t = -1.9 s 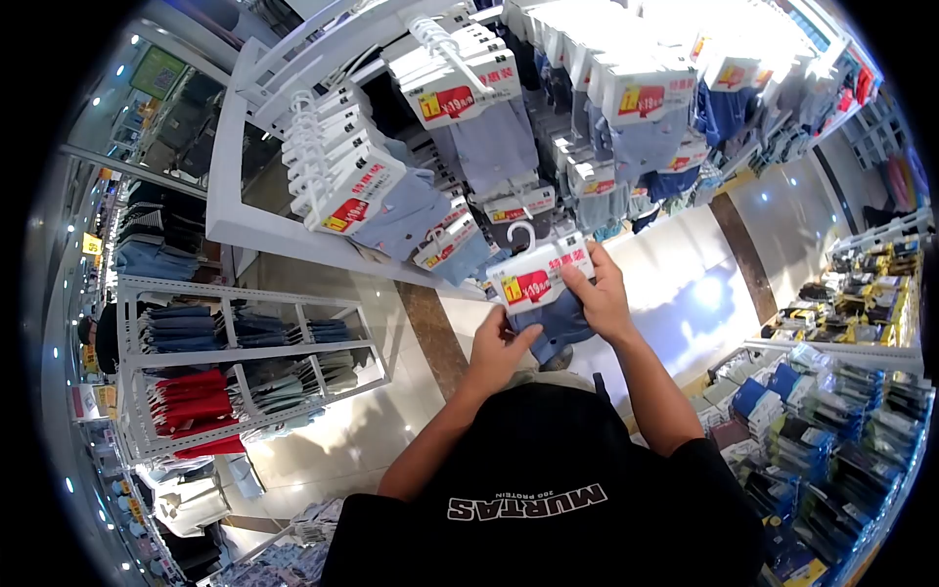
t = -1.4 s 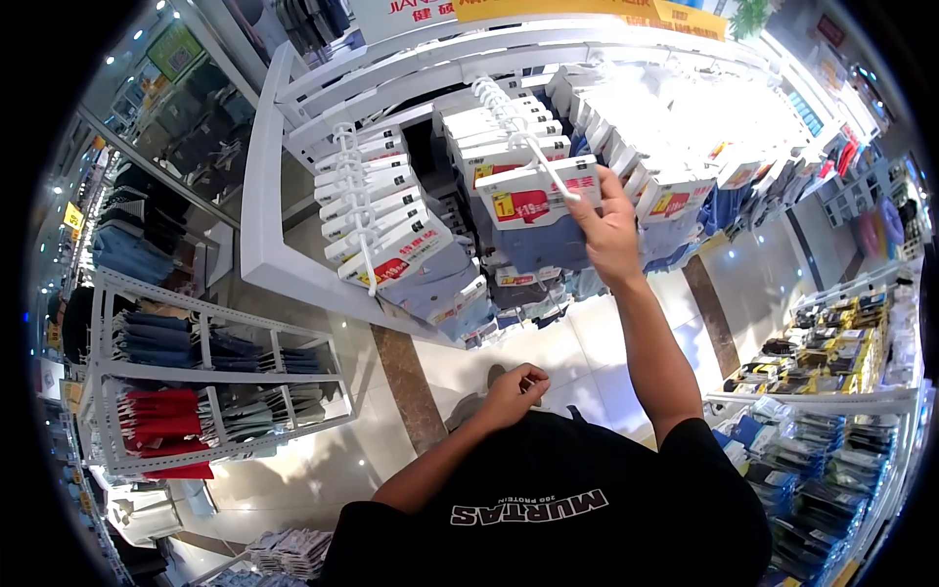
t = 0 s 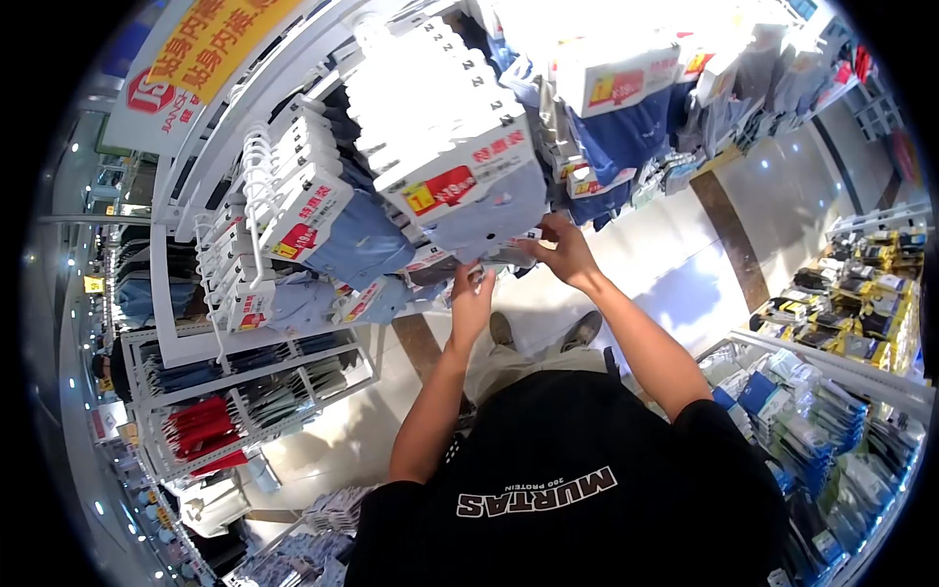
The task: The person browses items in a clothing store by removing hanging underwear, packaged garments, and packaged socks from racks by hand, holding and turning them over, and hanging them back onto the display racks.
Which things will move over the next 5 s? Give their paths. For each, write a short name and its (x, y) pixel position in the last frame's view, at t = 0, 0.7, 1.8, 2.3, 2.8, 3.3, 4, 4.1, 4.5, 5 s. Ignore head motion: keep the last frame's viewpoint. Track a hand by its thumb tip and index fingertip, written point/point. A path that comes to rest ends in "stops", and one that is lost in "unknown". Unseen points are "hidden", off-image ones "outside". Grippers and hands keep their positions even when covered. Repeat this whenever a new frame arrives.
pale grey-green underwear on card hanger: (506, 255) (563, 290) (512, 319) (526, 258) (529, 252) (521, 233) (513, 236) stops
light blue patterned underwear on card hanger: (469, 197) (469, 197) (469, 197) (469, 197) (469, 197) (469, 197) (469, 197) (473, 187) (442, 207) (500, 303)
left hand: (490, 277)/(478, 263) (544, 322)/(550, 321) (477, 329)/(482, 315) (492, 321)/(493, 312) (482, 329)/(485, 326) (488, 332)/(493, 328) (477, 327)/(481, 322) (477, 329)/(481, 323) (476, 335)/(478, 329) (485, 349)/(486, 324)
right hand: (525, 244)/(531, 218) (578, 259)/(577, 240) (523, 302)/(514, 302) (532, 250)/(538, 218) (530, 238)/(535, 208) (528, 221)/(529, 201) (514, 167)/(540, 124) (488, 166)/(526, 111) (477, 195)/(504, 151) (519, 284)/(537, 231)

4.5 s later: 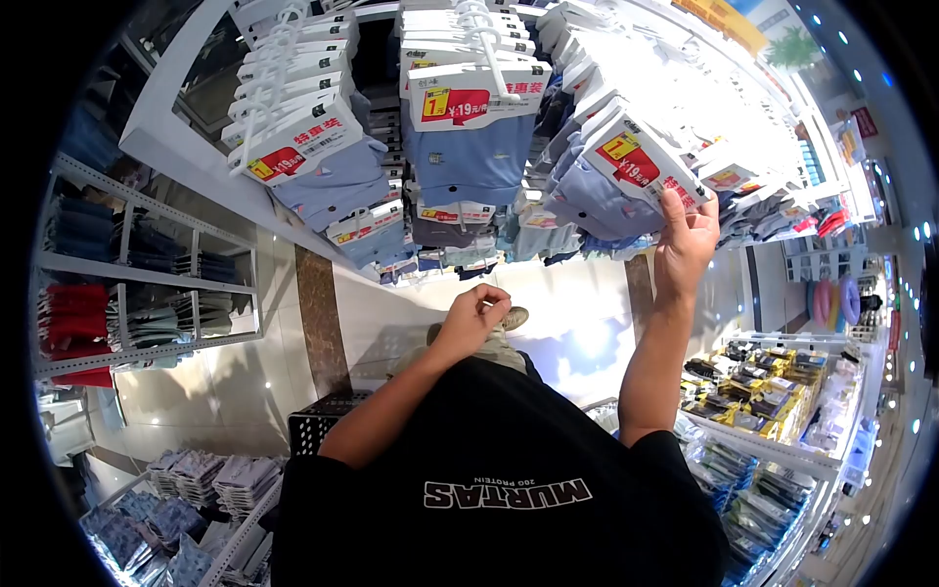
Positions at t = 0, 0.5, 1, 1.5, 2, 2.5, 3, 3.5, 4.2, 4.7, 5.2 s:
light blue patterned underwear on card hanger: (628, 181) (590, 278) (552, 284) (583, 277) (634, 182) stops
royal blue underwear on card hanger: (621, 233) (621, 233) (621, 233) (621, 233) (621, 233) (621, 233) (621, 233) (617, 235) (654, 314) (673, 314) (671, 318)
left hand: (507, 306)/(506, 302) (553, 317)/(560, 294) (537, 296)/(530, 279) (521, 294)/(527, 303) (519, 306)/(522, 312) (511, 323)/(511, 327) (531, 322)/(529, 327) (598, 334)/(594, 336) (655, 322)/(651, 320) (660, 314)/(663, 320) (656, 315)/(658, 317)
right hand: (673, 193)/(688, 178) (634, 268)/(654, 236) (537, 343)/(562, 292) (618, 280)/(631, 256) (673, 188)/(703, 156) (644, 216)/(677, 197) (647, 246)/(662, 239) (639, 240)/(642, 233) (674, 296)/(670, 284) (672, 337)/(675, 321) (684, 308)/(671, 306)

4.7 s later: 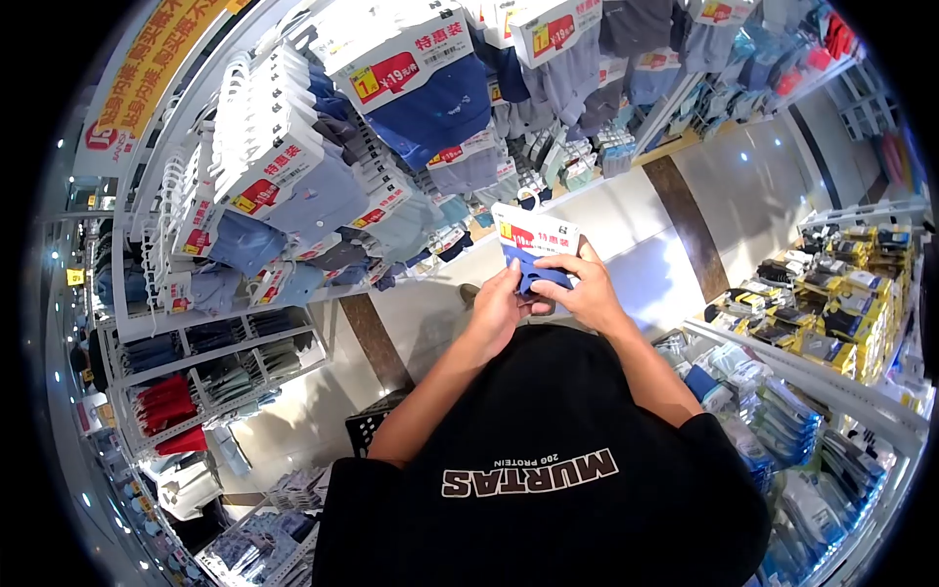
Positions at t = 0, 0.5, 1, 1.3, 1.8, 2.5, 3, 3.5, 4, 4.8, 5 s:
royal blue underwear on card hanger: (537, 254) (527, 262) (515, 252) (499, 250) (506, 236) (467, 170) stops
navy blue underwear on card hanger: (420, 92) (420, 92) (420, 92) (420, 92) (420, 92) (420, 92) (406, 97) (480, 195) (523, 244) (517, 257) (522, 248)
left hand: (511, 262)/(536, 263) (497, 267)/(519, 265) (505, 265)/(478, 243) (479, 264)/(491, 251) (498, 272)/(513, 261) (487, 283)/(504, 286) (491, 286)/(504, 287) (444, 265)/(453, 242) (485, 266)/(500, 269) (488, 272)/(505, 269) (466, 264)/(483, 257)
right hand: (537, 287)/(542, 262) (560, 237)/(541, 242) (531, 260)/(542, 219) (499, 310)/(488, 275) (512, 231)/(514, 210) (502, 152)/(516, 131) (413, 85)/(443, 48) (501, 142)/(502, 99) (525, 259)/(524, 232) (549, 223)/(529, 223) (551, 229)/(531, 231)

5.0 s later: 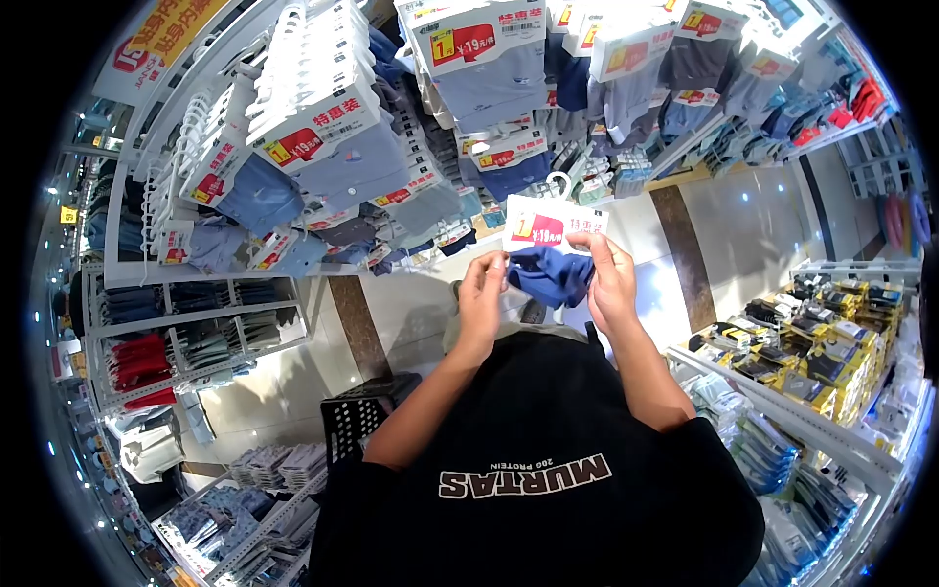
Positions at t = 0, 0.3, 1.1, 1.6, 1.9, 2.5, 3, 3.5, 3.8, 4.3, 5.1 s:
navy blue underwear on card hanger: (552, 252) (549, 272) (486, 83) stops
lavender grey underwear on card hanger: (629, 81) (629, 81) (629, 81) (633, 78) (610, 75) (605, 208) (563, 262) (555, 260) (552, 255) (577, 228) (619, 79)
left hand: (497, 260)/(511, 255) (532, 273)/(533, 262) (509, 285)/(513, 284) (517, 289)/(520, 289) (511, 290)/(515, 290) (541, 277)/(545, 246) (534, 261)/(535, 271) (530, 273)/(535, 271) (517, 260)/(517, 251) (533, 265)/(535, 254) (539, 221)/(543, 224)
right hand: (590, 239)/(569, 238) (571, 251)/(573, 221) (531, 60)/(543, 29) (640, 54)/(671, 40) (634, 67)/(649, 55) (646, 177)/(650, 148) (571, 275)/(570, 254) (587, 244)/(573, 237) (588, 253)/(564, 247) (617, 202)/(641, 161) (660, 66)/(656, 57)

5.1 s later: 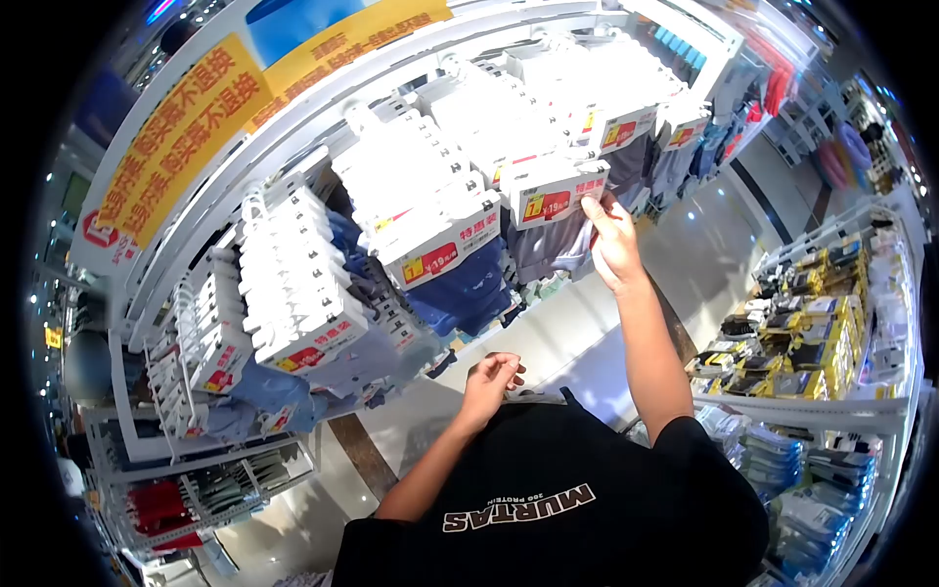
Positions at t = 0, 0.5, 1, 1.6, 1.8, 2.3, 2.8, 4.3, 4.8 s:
dark grey underwear on card hanger: (627, 150) (627, 150) (624, 150) (663, 220) (644, 255) (644, 270) (643, 285) (629, 182) (630, 143)
left hand: (514, 362)/(518, 361) (508, 352)/(511, 352) (577, 334)/(577, 334) (646, 286)/(627, 264) (642, 287)/(637, 287) (628, 274)/(638, 283) (632, 294)/(637, 301) (635, 297)/(636, 300) (635, 301)/(636, 303)
right hand: (588, 200)/(582, 189) (645, 175)/(651, 166) (644, 137)/(648, 123) (685, 191)/(681, 161) (661, 230)/(654, 214) (653, 290)/(648, 267) (664, 253)/(651, 257) (658, 153)/(659, 139) (669, 109)/(664, 97)

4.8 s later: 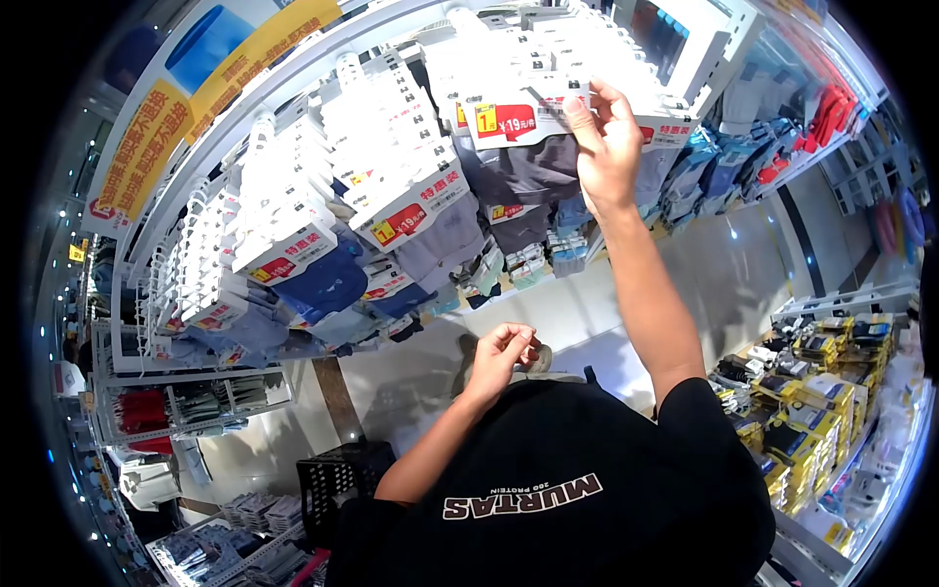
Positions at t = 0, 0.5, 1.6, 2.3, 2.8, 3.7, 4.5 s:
light grey-blue underwear on card hanger: (660, 151) (660, 151) (667, 184) (565, 313) (539, 296) (555, 307) (596, 263)
left hand: (527, 333)/(534, 334) (529, 337)/(536, 339) (539, 319)/(544, 317) (533, 293)/(544, 289) (505, 282)/(528, 279) (524, 284)/(550, 286) (570, 293)/(539, 254)
right hand: (571, 96)/(581, 80) (553, 146)/(566, 116) (708, 174)/(710, 154) (585, 300)/(626, 246) (538, 365)/(538, 323) (590, 300)/(575, 310) (601, 284)/(610, 272)

